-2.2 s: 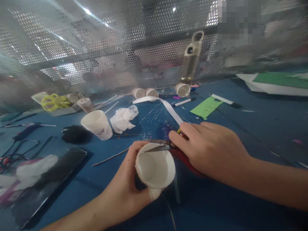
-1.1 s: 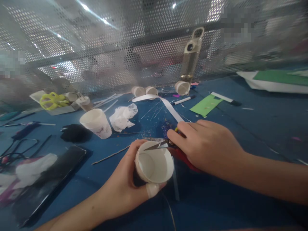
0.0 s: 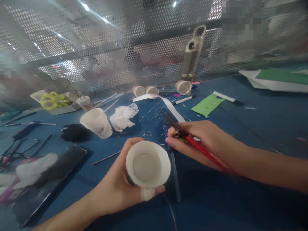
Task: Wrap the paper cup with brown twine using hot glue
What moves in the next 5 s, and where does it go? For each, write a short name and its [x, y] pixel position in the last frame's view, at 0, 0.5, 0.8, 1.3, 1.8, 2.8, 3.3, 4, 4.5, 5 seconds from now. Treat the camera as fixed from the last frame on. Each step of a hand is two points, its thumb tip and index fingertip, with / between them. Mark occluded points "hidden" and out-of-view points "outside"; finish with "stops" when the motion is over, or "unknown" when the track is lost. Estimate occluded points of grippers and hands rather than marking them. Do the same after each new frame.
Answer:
twine-wrapped paper cup: [148, 166] [152, 175] [147, 178] [155, 180] [155, 183] [158, 190] [159, 188] [159, 194] [160, 197] [157, 191]
scissors with red and yellow handles: [180, 133] [177, 147] [176, 152] [176, 150] [175, 153] [176, 152] [176, 153] [175, 156] [173, 158] [172, 156]
left hand: [161, 190]/[149, 149] [148, 176]/[154, 150] [148, 173]/[150, 154] [154, 188]/[158, 149] [153, 181]/[154, 156] [163, 195]/[157, 159] [168, 206]/[161, 161] [169, 220]/[162, 165] [166, 225]/[165, 165] [163, 216]/[161, 162]
right hand: [168, 138]/[172, 142] [173, 138]/[170, 135] [171, 138]/[168, 136] [172, 134]/[168, 134] [172, 134]/[168, 136] [165, 138]/[176, 138] [170, 131]/[176, 139] [173, 132]/[174, 141] [171, 137]/[168, 139] [171, 137]/[166, 138]

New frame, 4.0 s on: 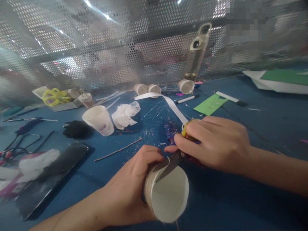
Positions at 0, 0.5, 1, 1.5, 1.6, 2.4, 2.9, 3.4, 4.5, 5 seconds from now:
twine-wrapped paper cup: [166, 192] [166, 195] [163, 189] [164, 192] [165, 192] [167, 197] [171, 202] [176, 205] [178, 208] [178, 209]
scissors with red and yellow handles: [181, 155] [179, 157] [177, 154] [178, 156] [179, 156] [179, 159] [180, 162] [181, 167] stops
left hand: [174, 218]/[170, 163] [171, 223]/[172, 163] [168, 214]/[168, 160] [174, 223]/[170, 163] [175, 226]/[171, 163] outside/[173, 164] outside/[171, 169] outside/[182, 180] outside/[178, 202] outside/[177, 199]
right hand: [179, 130]/[179, 140] [178, 135]/[173, 138] [177, 135]/[171, 136] [177, 134]/[173, 138] [179, 134]/[175, 139] [178, 135]/[174, 140] [172, 143]/[174, 143] [172, 144]/[173, 147] [168, 148]/[174, 149] [168, 149]/[177, 149]

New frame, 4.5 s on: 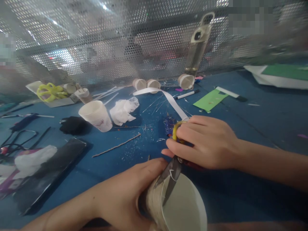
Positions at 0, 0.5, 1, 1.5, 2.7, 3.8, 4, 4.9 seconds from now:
twine-wrapped paper cup: [176, 203] [176, 203] [174, 195] [167, 178] [146, 147] [145, 146] [141, 143] [142, 147]
scissors with red and yellow handles: [178, 161] [178, 160] [175, 149] [176, 142] [173, 136] [170, 148] [170, 143] [172, 136]
left hand: outside/[176, 197] outside/[175, 194] outside/[179, 163] outside/[174, 161] [159, 165]/[149, 135] [160, 156]/[147, 134] [159, 155]/[142, 129] [160, 162]/[140, 129]
right hand: [166, 143]/[173, 144] [167, 143]/[175, 143] [173, 132]/[181, 139] [171, 139]/[172, 133] [170, 132]/[171, 133] [172, 145]/[175, 148] [172, 141]/[176, 144] [172, 137]/[175, 137]

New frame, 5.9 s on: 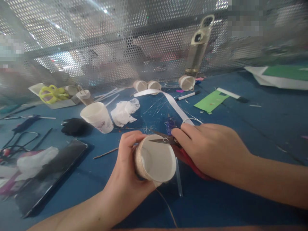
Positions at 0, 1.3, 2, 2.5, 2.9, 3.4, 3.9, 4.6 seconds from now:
twine-wrapped paper cup: [155, 160] [161, 178] [154, 161] [151, 165] [152, 163] [151, 155] [145, 150] [152, 153]
scissors with red and yellow handles: [172, 141] [180, 144] [183, 136] [188, 131] [187, 133] [182, 143] [176, 145] [180, 151]
left hand: [158, 168]/[149, 140] [166, 182]/[156, 146] [168, 193]/[160, 137] [136, 169]/[164, 150] [146, 169]/[174, 164] [145, 153]/[160, 139] [158, 155]/[149, 134] [168, 158]/[154, 137]
right hand: [183, 135]/[182, 142] [182, 129]/[182, 133] [179, 131]/[185, 132] [182, 130]/[188, 133] [185, 129]/[193, 140] [179, 140]/[181, 143] [180, 144]/[177, 147] [184, 147]/[187, 155]

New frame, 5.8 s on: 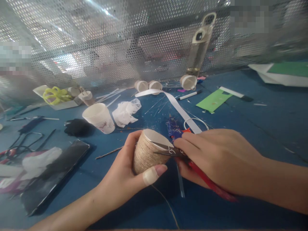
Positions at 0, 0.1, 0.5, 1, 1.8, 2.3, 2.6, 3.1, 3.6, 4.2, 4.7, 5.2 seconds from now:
left hand: [171, 162]/[150, 137] [171, 163]/[151, 137] [173, 163]/[151, 137] [171, 162]/[150, 137] [162, 159]/[146, 132] [162, 160]/[146, 132] [162, 160]/[146, 131] [165, 160]/[151, 134] [166, 160]/[150, 134] [167, 161]/[150, 135] [166, 161]/[149, 135] [167, 163]/[149, 136]
right hand: [183, 150]/[187, 157] [182, 151]/[185, 157] [190, 147]/[189, 159] [182, 150]/[186, 157] [190, 154]/[187, 160] [187, 154]/[186, 159] [184, 153]/[182, 154] [181, 153]/[185, 157] [183, 155]/[187, 161] [183, 156]/[188, 163] [184, 156]/[189, 163] [185, 157]/[189, 164]

